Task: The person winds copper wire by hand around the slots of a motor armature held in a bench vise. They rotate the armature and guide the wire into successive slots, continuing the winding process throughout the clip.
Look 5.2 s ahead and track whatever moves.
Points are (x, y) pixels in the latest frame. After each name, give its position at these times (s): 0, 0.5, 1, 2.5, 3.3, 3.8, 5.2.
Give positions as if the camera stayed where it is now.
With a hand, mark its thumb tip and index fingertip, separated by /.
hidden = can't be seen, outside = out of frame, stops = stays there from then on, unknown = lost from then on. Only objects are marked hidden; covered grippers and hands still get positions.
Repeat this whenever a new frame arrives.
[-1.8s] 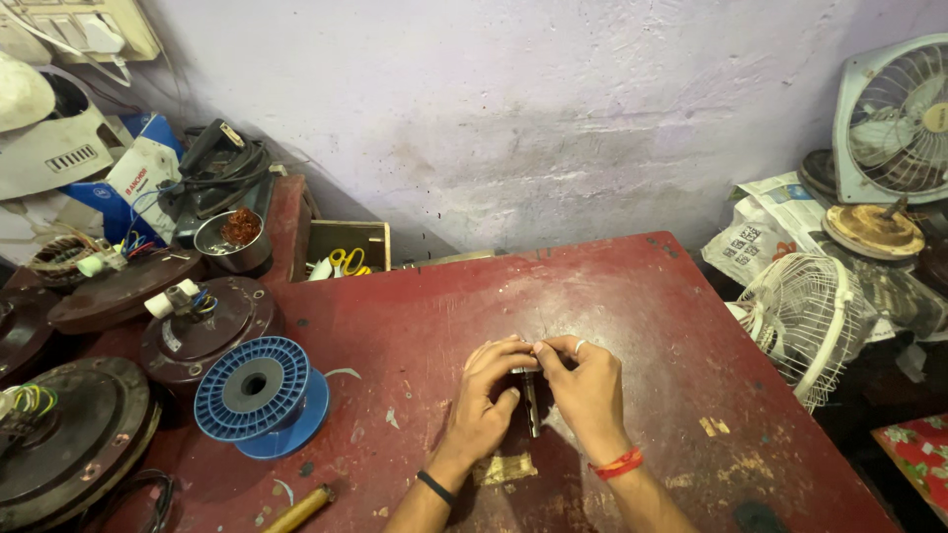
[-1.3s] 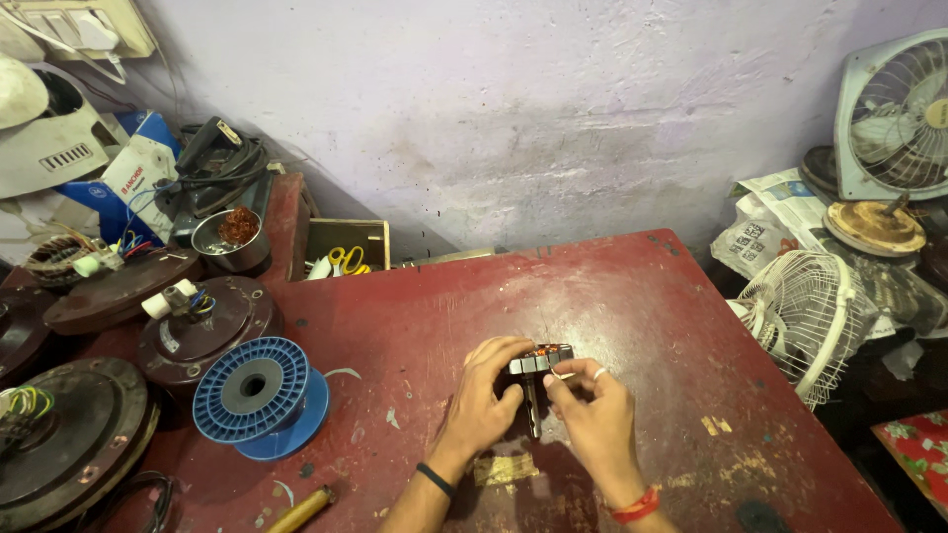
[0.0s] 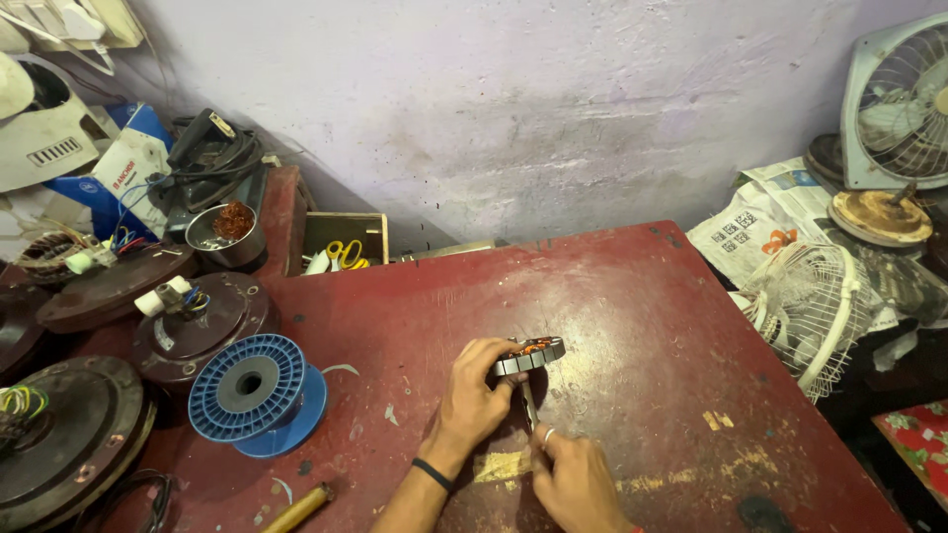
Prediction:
right hand: (537, 451)/(536, 448) (531, 377)/(527, 342) (531, 374)/(530, 343) (531, 344)/(531, 345) (534, 337)/(548, 331) (553, 372)/(554, 363) (553, 415)/(540, 389)

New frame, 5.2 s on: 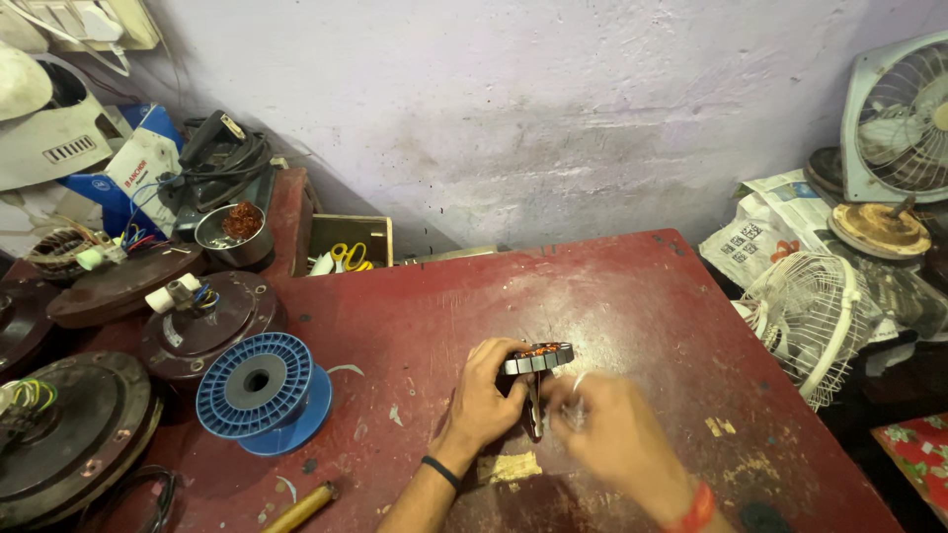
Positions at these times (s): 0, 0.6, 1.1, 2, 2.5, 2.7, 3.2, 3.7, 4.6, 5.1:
right hand: (559, 417)/(547, 391) (532, 376)/(532, 347) (538, 374)/(539, 347) (540, 376)/(534, 352) (541, 374)/(536, 347) (541, 371)/(537, 349) (541, 374)/(536, 351) (544, 370)/(537, 350) (535, 373)/(532, 351) (545, 343)/(542, 344)

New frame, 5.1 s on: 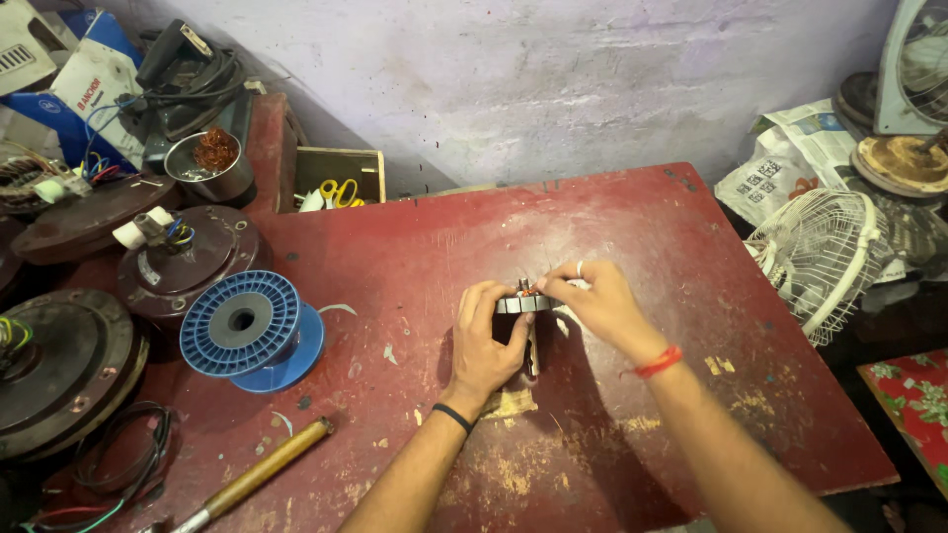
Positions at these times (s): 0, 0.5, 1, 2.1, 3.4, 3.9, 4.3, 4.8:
left hand: (528, 314)/(511, 291) (532, 313)/(511, 291) (531, 308)/(508, 287) (542, 323)/(516, 284) (518, 337)/(521, 290) (518, 334)/(513, 286) (524, 318)/(512, 290) (520, 321)/(516, 289)
right hand: (546, 284)/(543, 285) (537, 287)/(537, 286) (535, 286)/(540, 287) (539, 359)/(537, 345) (530, 279)/(531, 275) (527, 281)/(523, 280) (548, 320)/(551, 313) (538, 325)/(539, 326)

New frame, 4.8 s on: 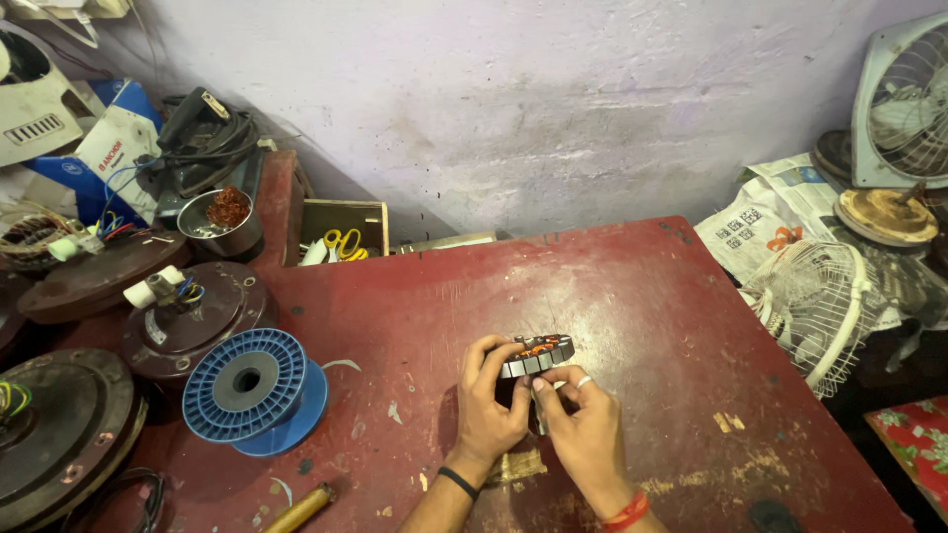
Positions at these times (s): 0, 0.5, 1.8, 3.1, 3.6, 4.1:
left hand: (522, 379)/(518, 346) (520, 379)/(514, 347) (517, 376)/(509, 347) (544, 385)/(522, 346) (529, 382)/(521, 348) (516, 389)/(522, 349)
right hand: (541, 383)/(541, 384) (550, 414)/(550, 417) (539, 375)/(529, 346) (544, 407)/(555, 383) (542, 455)/(533, 445) (546, 350)/(545, 340)

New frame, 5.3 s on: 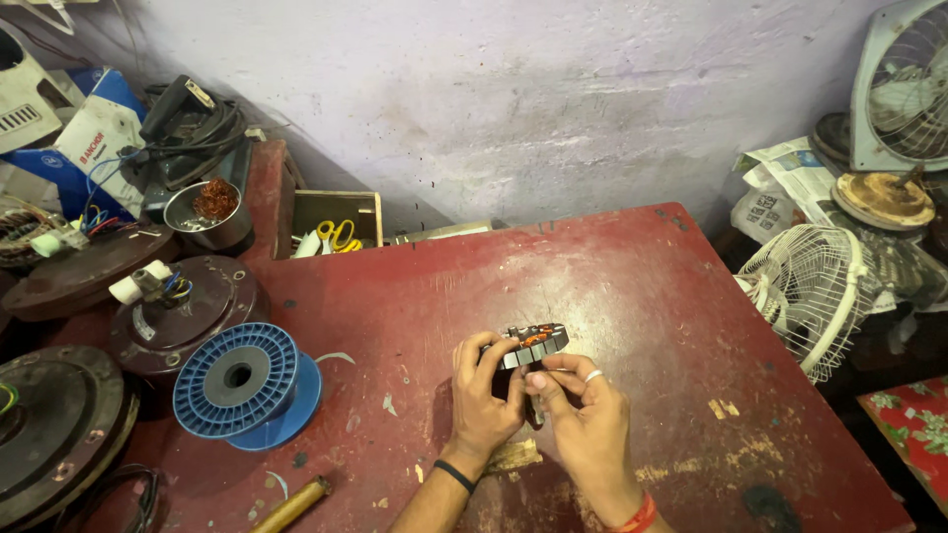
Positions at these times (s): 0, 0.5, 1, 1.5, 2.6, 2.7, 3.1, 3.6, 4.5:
round slotted motor armature with shaft and copper windings: (530, 348) (531, 350) (529, 349) (526, 352) (529, 348) (527, 347) (529, 351) (519, 357) (509, 302)
left hand: (520, 371)/(511, 340) (515, 377)/(512, 343) (514, 375)/(510, 345) (511, 376)/(507, 343) (512, 367)/(511, 345) (508, 367)/(508, 344) (516, 371)/(509, 337) (509, 366)/(507, 338) (482, 284)/(489, 284)
right hand: (539, 378)/(545, 365) (544, 360)/(544, 350) (536, 378)/(535, 373) (531, 376)/(529, 374) (554, 454)/(549, 442) (560, 465)/(559, 464) (567, 438)/(570, 401) (529, 366)/(520, 338) (516, 284)/(514, 270)

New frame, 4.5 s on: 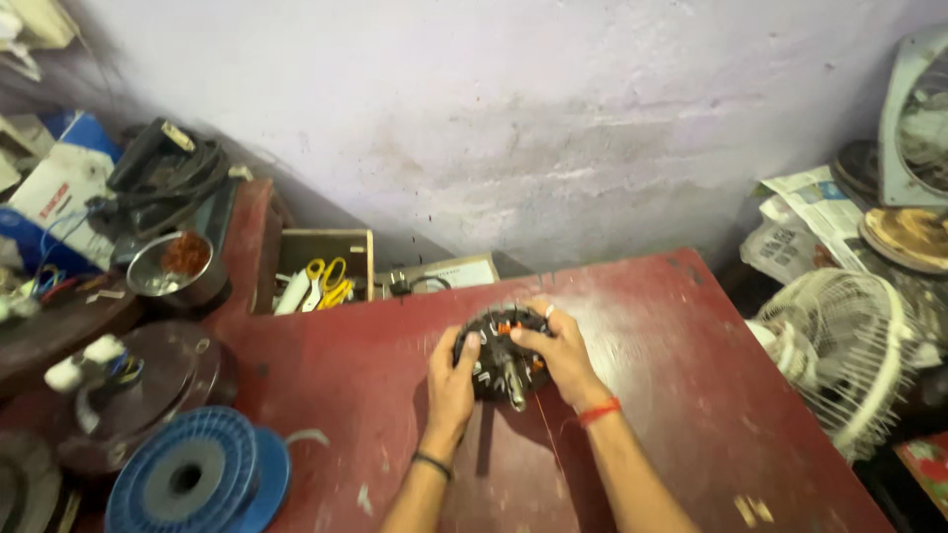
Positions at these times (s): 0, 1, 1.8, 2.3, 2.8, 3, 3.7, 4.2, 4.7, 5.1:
round slotted motor armature with shaft and copper windings: (505, 352) (501, 296) (495, 294) (483, 294) (492, 284) (499, 290) (506, 293) (506, 293) (497, 288) (495, 292)
left hand: (475, 333)/(483, 330) (487, 266)/(496, 264) (474, 259)/(486, 264) (483, 275)/(474, 271) (500, 276)/(483, 253) (508, 280)/(494, 255) (508, 289)/(503, 261) (512, 293)/(509, 264) (500, 284)/(494, 263) (497, 287)/(489, 267)
right hand: (513, 331)/(511, 315) (512, 269)/(504, 260) (503, 263)/(495, 256) (506, 273)/(513, 253) (512, 324)/(512, 324) (516, 374)/(515, 374) (519, 258)/(519, 266) (523, 256)/(525, 261) (518, 282)/(519, 276) (523, 284)/(523, 285)

